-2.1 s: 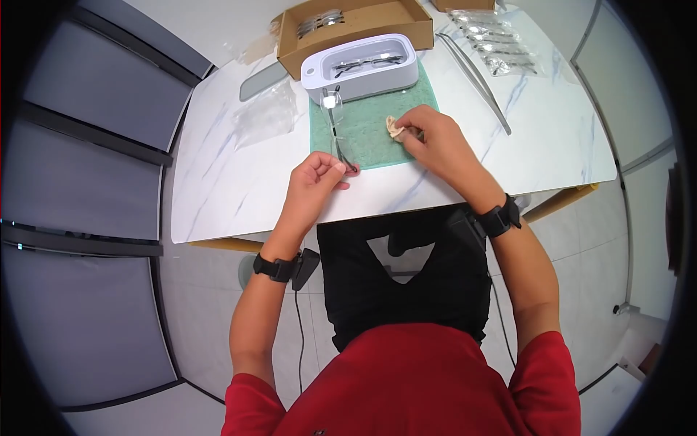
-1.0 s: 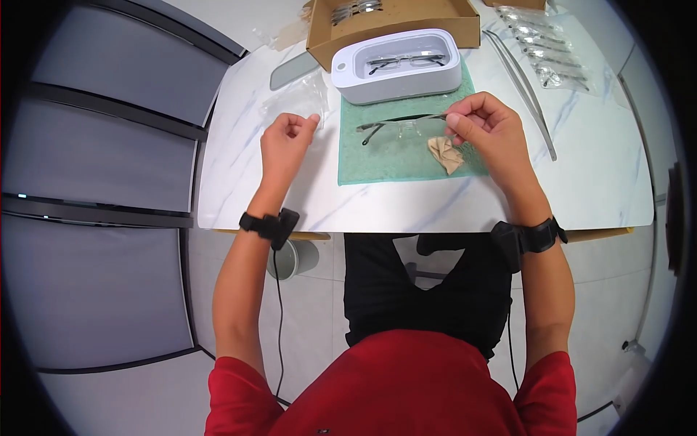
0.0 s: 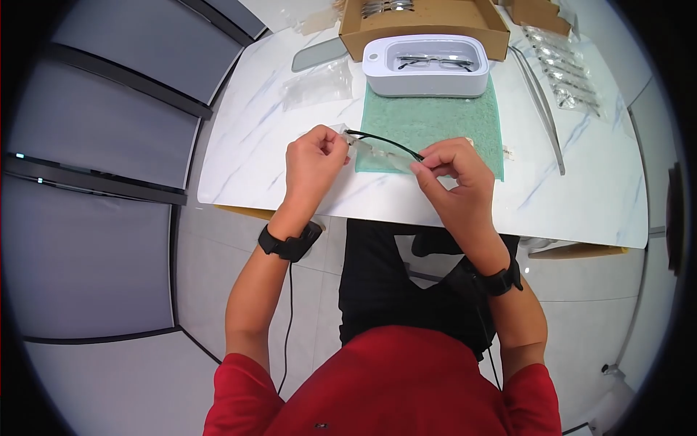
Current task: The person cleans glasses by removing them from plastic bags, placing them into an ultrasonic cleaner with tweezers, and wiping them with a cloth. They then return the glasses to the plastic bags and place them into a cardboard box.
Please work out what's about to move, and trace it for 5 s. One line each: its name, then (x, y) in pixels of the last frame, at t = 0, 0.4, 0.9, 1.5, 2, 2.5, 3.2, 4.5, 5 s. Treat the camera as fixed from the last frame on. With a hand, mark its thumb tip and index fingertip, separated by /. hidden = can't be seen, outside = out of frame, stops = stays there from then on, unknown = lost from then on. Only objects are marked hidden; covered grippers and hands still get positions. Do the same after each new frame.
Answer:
thin black-framed glasses: (383, 146) (369, 148) (358, 142) (395, 152) (419, 146) (465, 141) (590, 143) (592, 172) (594, 173)
clear plastic bag: (342, 140) (332, 127) (345, 139) (395, 152) (420, 145) (465, 141) (594, 139) (597, 169) (598, 170)
left hand: (340, 139)/(338, 148) (359, 146)/(354, 151) (402, 172)/(398, 170) (346, 137)/(353, 138) (365, 136)/(370, 137) (386, 148)/(393, 148) (393, 152)/(399, 155) (402, 158)/(407, 162) (405, 159)/(409, 162)
right hand: (417, 166)/(429, 161) (389, 166)/(393, 158) (401, 157)/(405, 148) (451, 138)/(441, 136) (455, 154)/(458, 129) (511, 137)/(506, 126) (628, 158)/(625, 148) (625, 184)/(623, 177) (627, 187)/(625, 179)

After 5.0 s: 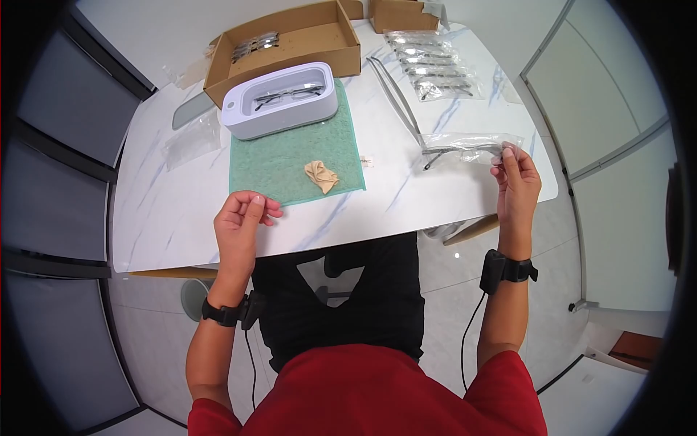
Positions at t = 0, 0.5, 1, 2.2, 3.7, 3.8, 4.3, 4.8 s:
thin black-framed glasses: (466, 150) (467, 151) (481, 156) (465, 121) (459, 122) stops
clear plastic bag: (470, 146) (471, 146) (484, 152) (467, 116) (461, 118) stops
left hand: (259, 197)/(265, 199) (257, 197)/(263, 199) (250, 201)/(257, 203) (259, 216)/(260, 216) (260, 219)/(262, 220) stops
right hand: (508, 150)/(505, 143) (510, 149)/(506, 142) (522, 155)/(517, 150) (495, 114)/(498, 114) (485, 121)/(486, 114) (483, 122)/(484, 117) (482, 123)/(482, 119) (479, 130)/(478, 126)

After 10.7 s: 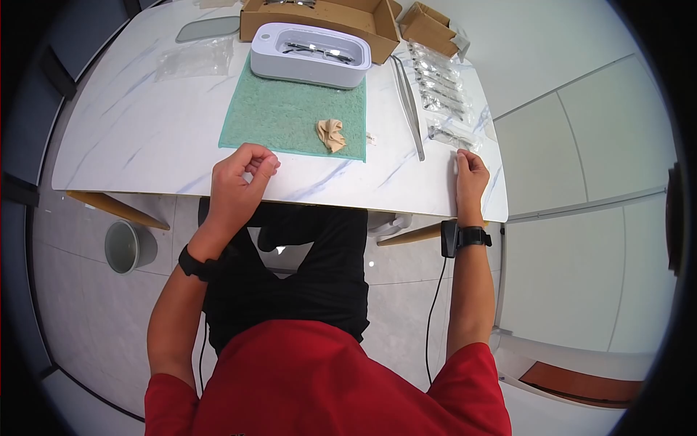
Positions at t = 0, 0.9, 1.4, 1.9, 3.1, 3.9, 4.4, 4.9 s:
left hand: (271, 159)/(270, 161) (271, 158)/(269, 160) (260, 133)/(261, 146) (280, 180)/(255, 205) (242, 295)/(227, 310) (239, 270)/(231, 300) (229, 258)/(224, 291) (239, 264)/(233, 293)

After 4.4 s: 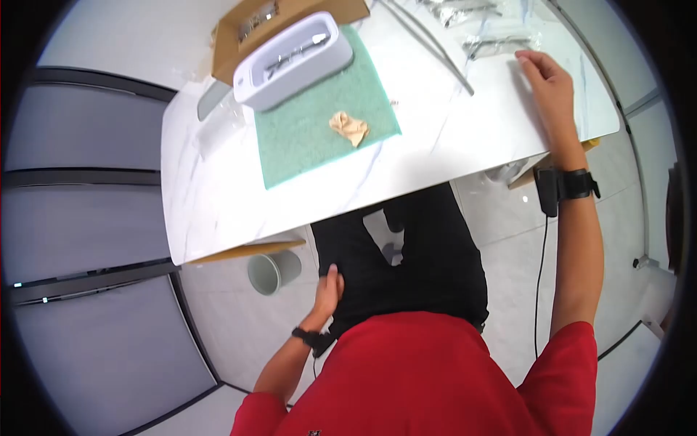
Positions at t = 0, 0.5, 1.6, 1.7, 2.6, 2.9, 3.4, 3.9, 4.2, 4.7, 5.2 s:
thin black-framed glasses: (498, 45) (498, 45) (483, 29) (479, 27) (491, 31) stops
clear plastic bag: (500, 41) (500, 41) (481, 27) (476, 24) (489, 29) stops
long metal tweezers: (431, 44) (431, 44) (431, 44) (431, 44) (420, 34) outside (336, 29) (315, 29) (323, 29) (325, 85) (293, 38)
thin black-framed glasses: (296, 53) (296, 53) (296, 53) (296, 53) (296, 53) (296, 53) (296, 53) (292, 47) (290, 43) (299, 97) (306, 116)
left hand: (332, 266)/(337, 295) (342, 269)/(344, 296) (348, 268)/(349, 288) (349, 267)/(351, 285) (349, 285)/(344, 306) (340, 276)/(340, 298) (335, 274)/(335, 297) (332, 277)/(334, 298) (334, 277)/(336, 298) (330, 275)/(332, 294) (243, 229)/(240, 249)
right hand: (521, 60)/(516, 53) (521, 61)/(517, 56) (490, 30)/(479, 17) (488, 29)/(477, 12) (435, 59)/(439, 41) (453, 26)/(443, 17) (381, 28)/(375, 10) (351, 18)/(339, 8) (359, 14)/(346, 4) (376, 84)/(354, 65) (322, 35)/(291, 21)

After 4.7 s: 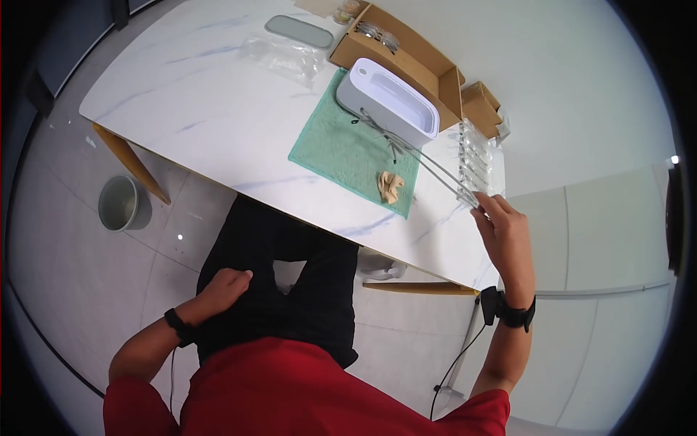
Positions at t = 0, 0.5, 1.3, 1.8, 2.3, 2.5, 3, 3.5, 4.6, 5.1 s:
long metal tweezers: (436, 169) (474, 148) (412, 48) (411, 48) (472, 88) (459, 132) (521, 134) (452, 162) (449, 176) (449, 176)
thin black-framed glasses: (383, 135) (364, 145) stops
thin metal-framed glasses: hidden hidden (380, 32) (381, 33) (424, 47) (405, 86) (396, 107) stops
left hand: (250, 272)/(236, 291) (270, 178)/(240, 192) (273, 167)/(246, 177) (275, 167)/(247, 177) (275, 165)/(247, 177) (276, 166)/(247, 178) (278, 162)/(250, 178) (280, 157)/(254, 168) (353, 88)/(366, 71) (342, 131)/(347, 124)
right hand: (476, 212)/(479, 197) (504, 190)/(506, 170) (434, 62)/(439, 62) (434, 65)/(440, 66) (503, 136)/(503, 126) (491, 175)/(492, 162) (512, 191)/(516, 181) (448, 193)/(453, 195) (458, 189)/(456, 190) (404, 195)/(413, 179)

